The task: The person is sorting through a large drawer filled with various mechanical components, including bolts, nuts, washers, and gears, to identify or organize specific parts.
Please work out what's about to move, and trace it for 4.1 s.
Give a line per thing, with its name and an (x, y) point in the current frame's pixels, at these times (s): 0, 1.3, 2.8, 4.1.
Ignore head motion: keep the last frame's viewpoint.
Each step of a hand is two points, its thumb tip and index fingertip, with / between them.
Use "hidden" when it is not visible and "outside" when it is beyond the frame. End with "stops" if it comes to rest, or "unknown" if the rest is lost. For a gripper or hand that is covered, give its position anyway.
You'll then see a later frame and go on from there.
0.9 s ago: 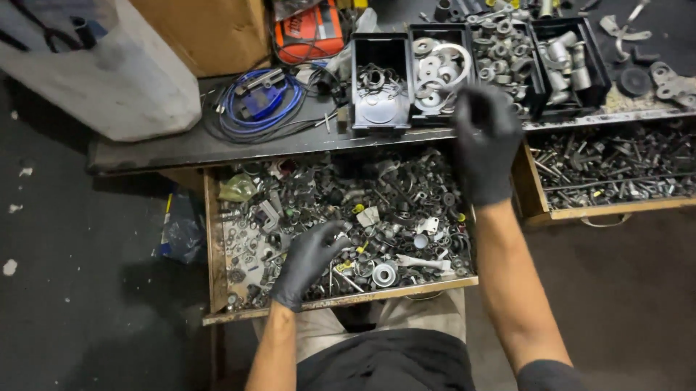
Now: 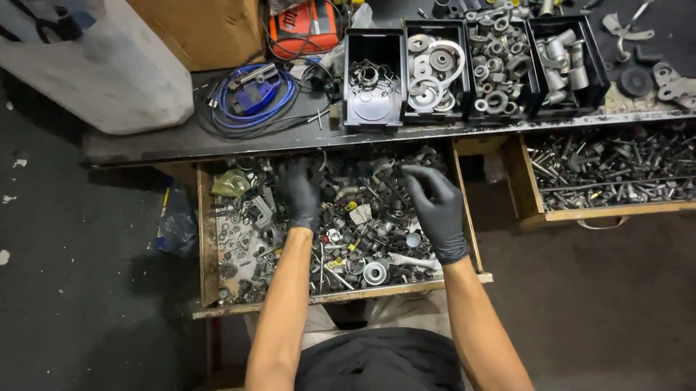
round grey metal washer piece: hidden (373, 208) hidden (448, 231)
left hand: (318, 165)/(307, 161) (363, 210)/(356, 205) (383, 226)/(382, 213) (452, 240)/(455, 220)
right hand: (410, 177)/(404, 169) (405, 215)/(405, 200) (600, 192)/(627, 171) (443, 237)/(445, 228)

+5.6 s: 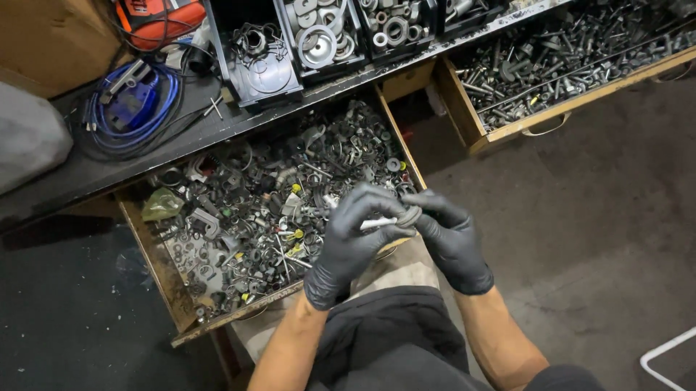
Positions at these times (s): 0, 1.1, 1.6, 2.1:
round grey metal washer piece: (409, 216) (398, 199) (323, 165) (320, 152)
left hand: (412, 229)/(404, 216) (395, 213)/(387, 191) (323, 173)/(317, 157) (321, 165)/(312, 139)
right hand: (413, 215)/(409, 196) (405, 202)/(404, 184) (411, 185)/(403, 153) (413, 181)/(404, 154)

